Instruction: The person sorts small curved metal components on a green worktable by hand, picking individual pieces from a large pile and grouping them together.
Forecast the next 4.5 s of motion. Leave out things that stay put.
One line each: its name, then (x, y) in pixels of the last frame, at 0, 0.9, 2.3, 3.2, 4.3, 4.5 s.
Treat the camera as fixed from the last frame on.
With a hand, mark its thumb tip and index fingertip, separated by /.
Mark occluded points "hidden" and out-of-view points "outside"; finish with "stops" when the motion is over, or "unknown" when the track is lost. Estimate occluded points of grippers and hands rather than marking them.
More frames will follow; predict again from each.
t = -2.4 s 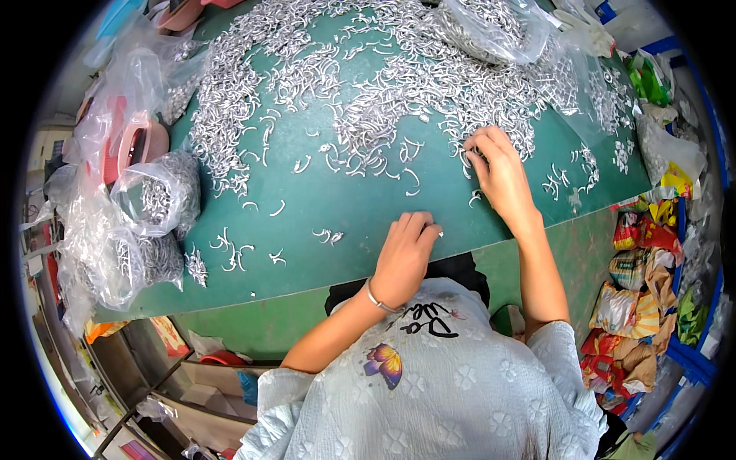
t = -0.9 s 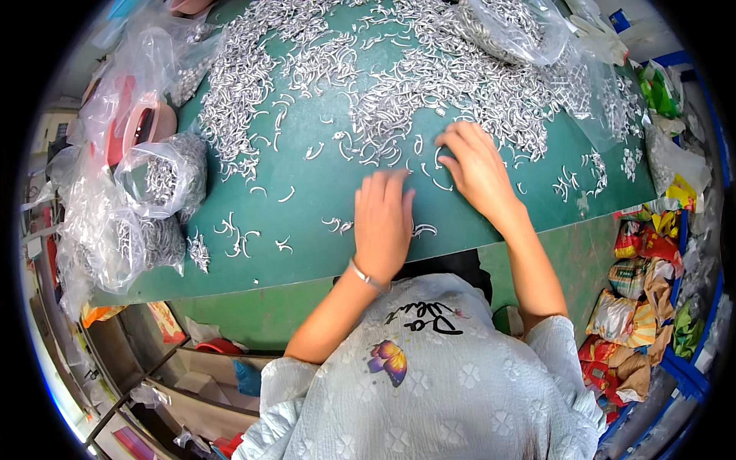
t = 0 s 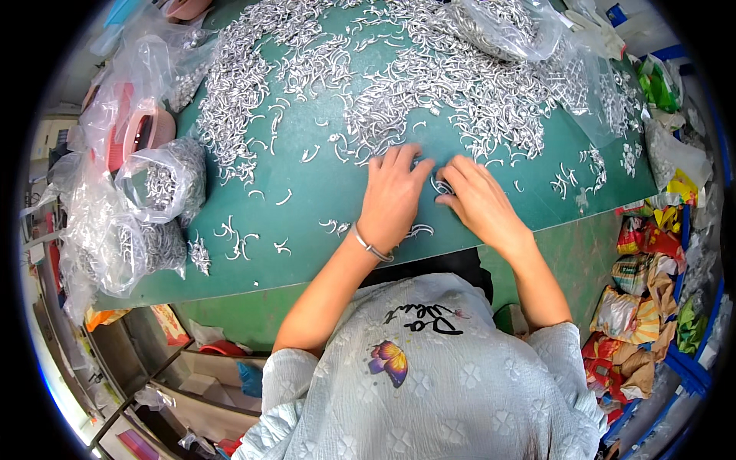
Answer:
left hand: (416, 172)/(423, 159) (412, 238)/(418, 224) (422, 237)/(430, 228) (415, 236)/(420, 221) (421, 247)/(426, 232) (420, 246)/(425, 233)
right hand: (442, 195)/(447, 182) (550, 181)/(557, 177) (443, 195)/(441, 158) (491, 170)/(496, 164) (452, 202)/(450, 190) (411, 190)/(414, 182)

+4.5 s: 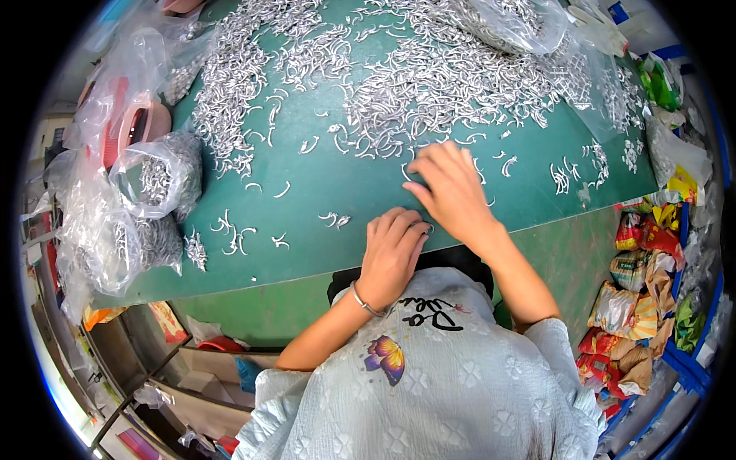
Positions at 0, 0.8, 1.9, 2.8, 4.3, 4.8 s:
bunch of long curved metal pieces: (427, 229) hidden (383, 232) stops
curved silver metal piece: (406, 174) (439, 204) (455, 206) hidden hidden hidden
left hand: (422, 239)/(427, 226) (418, 224)/(422, 200) (447, 214)/(451, 205) (453, 222)/(460, 204) (451, 216)/(459, 201) (459, 212)/(466, 191)
right hand: (412, 183)/(416, 174) (471, 176)/(469, 169) (505, 157)/(507, 145) (504, 139)/(504, 130) (512, 140)/(514, 135) (500, 164)/(506, 154)

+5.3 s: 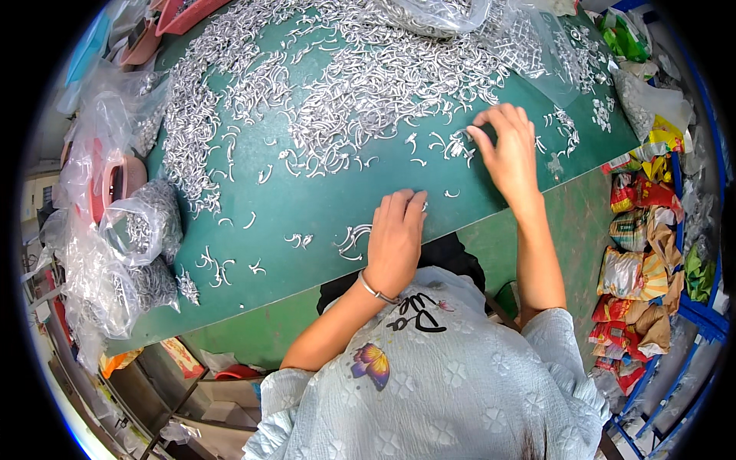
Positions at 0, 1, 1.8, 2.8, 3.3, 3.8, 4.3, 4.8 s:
bunch of short curved metal pieces: (457, 146) (457, 146) (457, 146) (457, 146) (457, 146) (414, 188) (417, 199) (406, 194)
left hand: (419, 215)/(425, 196) (398, 191)/(400, 173) (415, 221)/(416, 210) (389, 230)/(387, 218) (406, 215)/(389, 180) (417, 202)/(412, 179) (410, 204)/(415, 189) (402, 201)/(407, 187)
right hand: (469, 132)/(476, 127) (454, 162)/(461, 160) (449, 157)/(451, 154) (427, 208)/(423, 199) (427, 191)/(427, 182) (454, 198)/(453, 183) (476, 142)/(482, 125) (497, 153)/(501, 135)

